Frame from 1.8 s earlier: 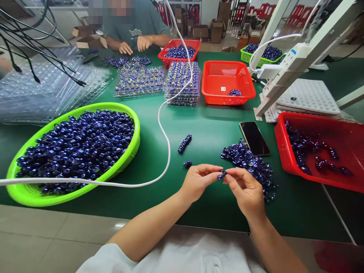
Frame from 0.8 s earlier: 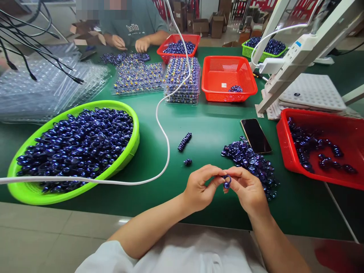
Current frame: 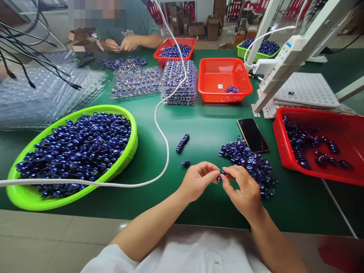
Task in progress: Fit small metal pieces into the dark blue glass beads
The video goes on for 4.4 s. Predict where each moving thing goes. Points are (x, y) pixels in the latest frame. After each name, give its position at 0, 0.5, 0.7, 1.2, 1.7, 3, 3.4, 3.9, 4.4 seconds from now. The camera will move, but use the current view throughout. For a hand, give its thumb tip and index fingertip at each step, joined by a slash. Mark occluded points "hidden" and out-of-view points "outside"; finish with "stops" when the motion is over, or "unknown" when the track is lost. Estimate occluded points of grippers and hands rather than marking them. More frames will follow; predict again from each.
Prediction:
dark blue bead assembly: (221, 176) (220, 177) (219, 180) (202, 186) hidden hidden hidden hidden hidden
dark blue bead with metal piece: hidden hidden hidden (207, 172) (207, 172) hidden hidden (219, 174) (214, 184)
left hand: (222, 173)/(220, 174) (227, 190)/(224, 168) (228, 191)/(227, 177) (212, 197)/(210, 176) (125, 148)/(116, 136) (224, 180)/(224, 177) (221, 180)/(221, 176) (222, 178)/(219, 173) (190, 176)/(193, 168)
right hand: (225, 177)/(222, 171) (223, 179)/(218, 176) (221, 183)/(217, 180) (212, 191)/(203, 180) (219, 174)/(213, 169) (227, 181)/(221, 167) (223, 182)/(219, 181) (224, 178)/(221, 173) (220, 184)/(218, 188)

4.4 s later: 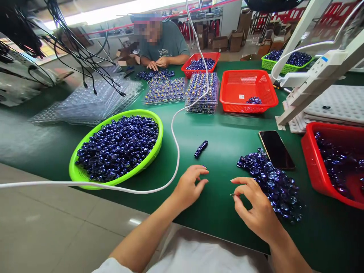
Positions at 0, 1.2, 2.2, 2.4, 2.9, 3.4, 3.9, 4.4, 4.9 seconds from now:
dark blue bead with metal piece: (233, 195) (228, 197) (238, 191) (238, 192) (238, 189) (236, 190) (237, 186) (232, 187) (233, 187)
left hand: (207, 182)/(210, 175) (197, 171)/(203, 171) (242, 191)/(241, 182) (241, 197)/(243, 188) (243, 197)/(241, 188) (240, 196)/(242, 189) (239, 189)/(240, 181) (233, 182)/(232, 180) (235, 185)/(235, 182)
right hand: (238, 196)/(236, 199) (235, 198)/(233, 202) (242, 194)/(241, 196) (244, 193)/(243, 194) (241, 190)/(241, 193) (238, 190)/(240, 193) (240, 188)/(241, 188) (239, 190)/(239, 188) (238, 189)/(238, 191)

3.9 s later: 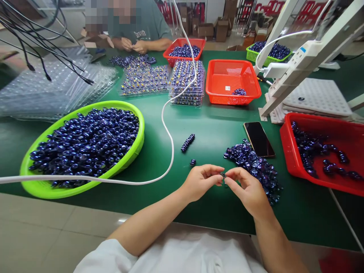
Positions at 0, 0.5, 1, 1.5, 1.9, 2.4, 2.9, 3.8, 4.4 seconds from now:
left hand: (225, 179)/(226, 172) (220, 173)/(219, 171) (221, 176)/(222, 173) (224, 178)/(225, 173) (223, 175)/(222, 174) (222, 174)/(221, 174) (221, 172)/(220, 171) (222, 174)/(222, 171) (224, 178)/(226, 173)
right hand: (226, 178)/(227, 179) (226, 181)/(226, 179) (225, 179)/(224, 181) (226, 176)/(226, 178) (228, 182)/(223, 178) (224, 186)/(213, 181) (222, 184)/(217, 180) (229, 182)/(224, 177) (229, 182)/(225, 177)

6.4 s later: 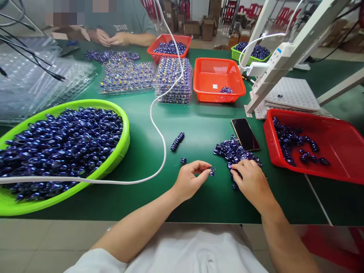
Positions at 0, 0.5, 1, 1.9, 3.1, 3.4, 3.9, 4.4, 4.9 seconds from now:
dark blue bead with metal piece: (212, 171) (211, 169) (209, 168) (209, 169) (215, 172) (215, 173) (214, 172) (216, 172) (217, 178)
left hand: (211, 171)/(211, 169) (210, 169)/(210, 167) (210, 168)/(210, 166) (209, 168)/(209, 164) (209, 175)/(216, 168) (210, 174)/(216, 168) (209, 172)/(215, 168) (211, 175)/(217, 168) (214, 178)/(219, 173)
right hand: (234, 169)/(231, 168) (229, 172)/(228, 170) (228, 176)/(229, 179) (215, 174)/(215, 170) (217, 174)/(217, 170) (217, 175)/(217, 171) (217, 175)/(218, 173) (218, 174)/(218, 170) (217, 176)/(214, 171)

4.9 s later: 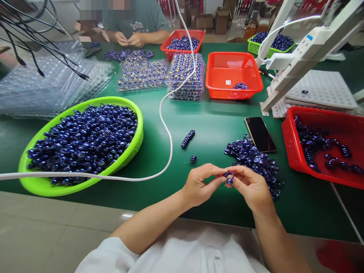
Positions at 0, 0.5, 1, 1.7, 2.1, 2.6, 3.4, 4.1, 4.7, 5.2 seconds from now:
dark blue bead with metal piece: (229, 179) (228, 175) (228, 175) (229, 178) (228, 177) (227, 175) (227, 180) (227, 173) (225, 179) (221, 181)
left hand: (226, 179)/(231, 174) (224, 176)/(230, 169) (225, 177)/(229, 171) (226, 177)/(229, 172) (226, 177)/(228, 172) (225, 175)/(227, 170) (225, 177)/(227, 176) (226, 176)/(225, 173) (226, 180)/(225, 168) (229, 192)/(230, 181)
right hand: (229, 177)/(226, 172) (230, 178)/(231, 176) (228, 177)/(230, 174) (229, 177)/(231, 176) (229, 176)/(229, 173) (229, 176)/(230, 174) (227, 178)/(224, 173) (230, 176)/(227, 172) (226, 179)/(223, 174) (222, 184)/(220, 181)

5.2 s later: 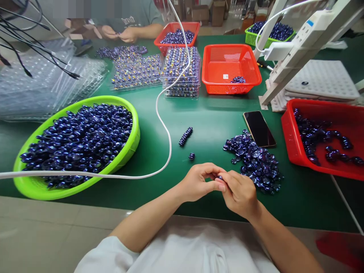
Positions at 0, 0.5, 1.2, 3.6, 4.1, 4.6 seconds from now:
clear plastic tray of beads: (181, 64) (181, 64) (181, 64) (179, 61) (181, 56) (192, 62)
left hand: (228, 189)/(229, 178) (226, 197)/(224, 168) (93, 129)/(89, 120) (169, 64)/(165, 62) (170, 58)/(167, 58) (178, 72)/(176, 72)

